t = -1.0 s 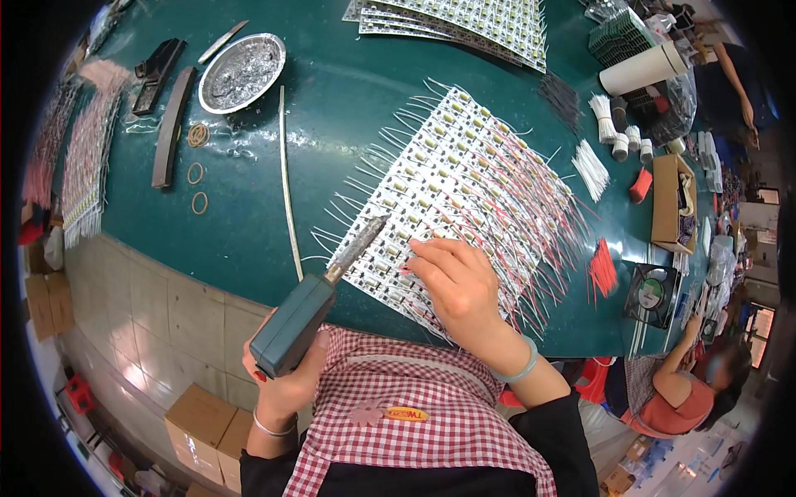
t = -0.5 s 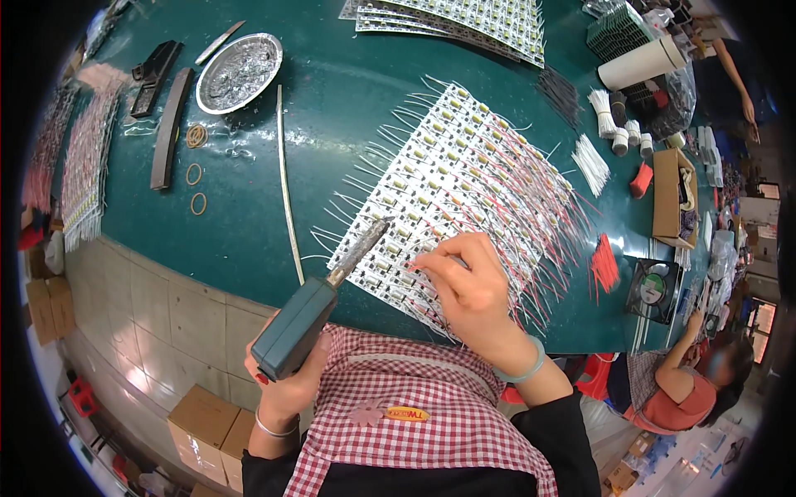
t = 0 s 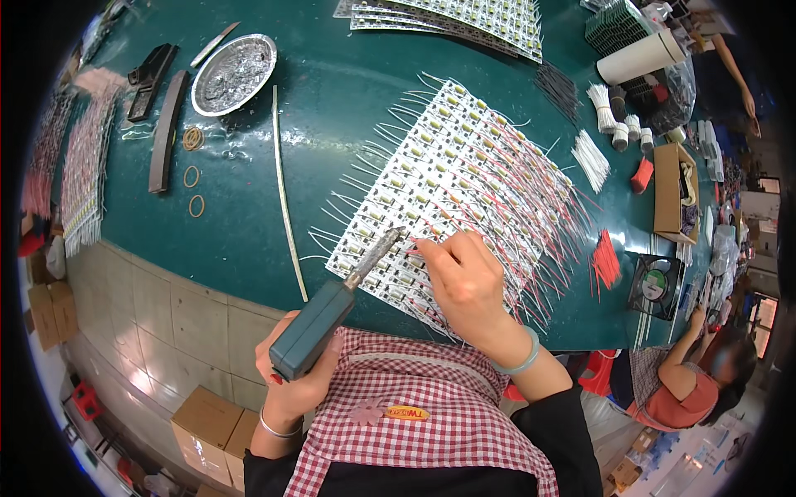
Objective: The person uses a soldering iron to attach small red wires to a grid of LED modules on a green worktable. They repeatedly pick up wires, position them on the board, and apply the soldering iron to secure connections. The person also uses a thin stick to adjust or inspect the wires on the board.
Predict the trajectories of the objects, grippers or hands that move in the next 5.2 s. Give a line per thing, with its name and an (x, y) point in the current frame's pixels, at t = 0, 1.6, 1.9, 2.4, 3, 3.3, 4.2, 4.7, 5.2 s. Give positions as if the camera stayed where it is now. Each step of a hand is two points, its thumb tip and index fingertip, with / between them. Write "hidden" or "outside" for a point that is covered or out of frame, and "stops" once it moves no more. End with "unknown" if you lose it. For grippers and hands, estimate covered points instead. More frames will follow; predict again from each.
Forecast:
green soldering iron: (327, 311) (325, 314) (317, 319) (327, 320) (320, 320) (300, 313) (278, 295) (284, 298) (298, 314)
short red wire: hidden hidden (422, 290) (404, 258) (399, 260) hidden hidden hidden hidden
short red wire: hidden hidden hidden hidden hidden hidden (501, 224) (575, 263) (456, 269)
left hand: (334, 339)/(324, 321) (331, 344)/(323, 325) (325, 350)/(315, 329) (329, 348)/(320, 335) (326, 348)/(315, 333) (307, 345)/(294, 328) (294, 321)/(287, 322) (301, 332)/(287, 311) (313, 350)/(297, 328)
right hand: (431, 257)/(423, 244) (442, 268)/(435, 250) (444, 297)/(434, 279) (418, 267)/(414, 256) (416, 270)/(414, 255) (414, 280)/(408, 259) (512, 246)/(505, 229) (580, 274)/(577, 272) (483, 285)/(482, 277)

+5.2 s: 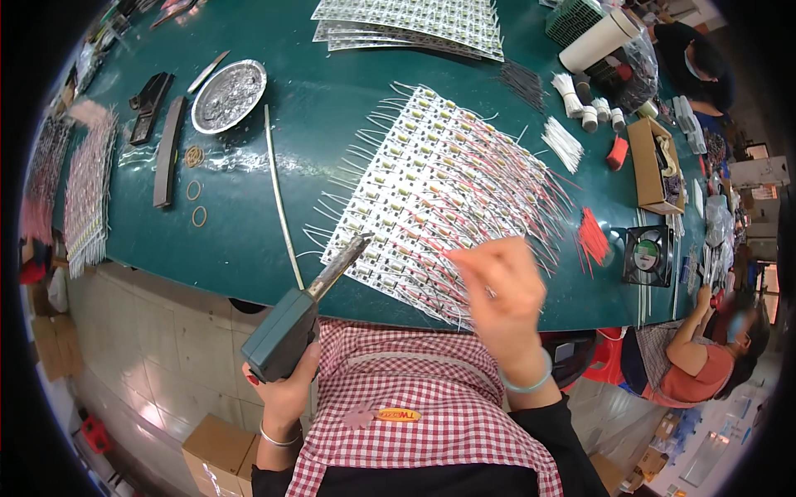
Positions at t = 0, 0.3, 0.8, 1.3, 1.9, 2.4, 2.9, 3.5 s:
green soldering iron: (296, 314) (297, 323) (313, 329) (318, 329) (306, 335) (309, 345) (313, 346) (291, 344)
short red wire: (438, 251) (385, 264) (383, 261) (383, 261) hidden hidden hidden hidden
short red wire: hidden hidden hidden hidden (387, 262) (380, 277) stops
left hand: (313, 348)/(296, 328) (314, 355)/(301, 338) (321, 357)/(310, 342) (323, 357)/(311, 344) (316, 362)/(304, 342) (315, 371)/(305, 355) (319, 370)/(309, 357) (307, 370)/(293, 353)
right hand: (465, 263)/(462, 254) (403, 276)/(397, 265) (399, 273)/(392, 263) (399, 274)/(392, 262) (395, 274)/(392, 265) (389, 289)/(387, 280) stops

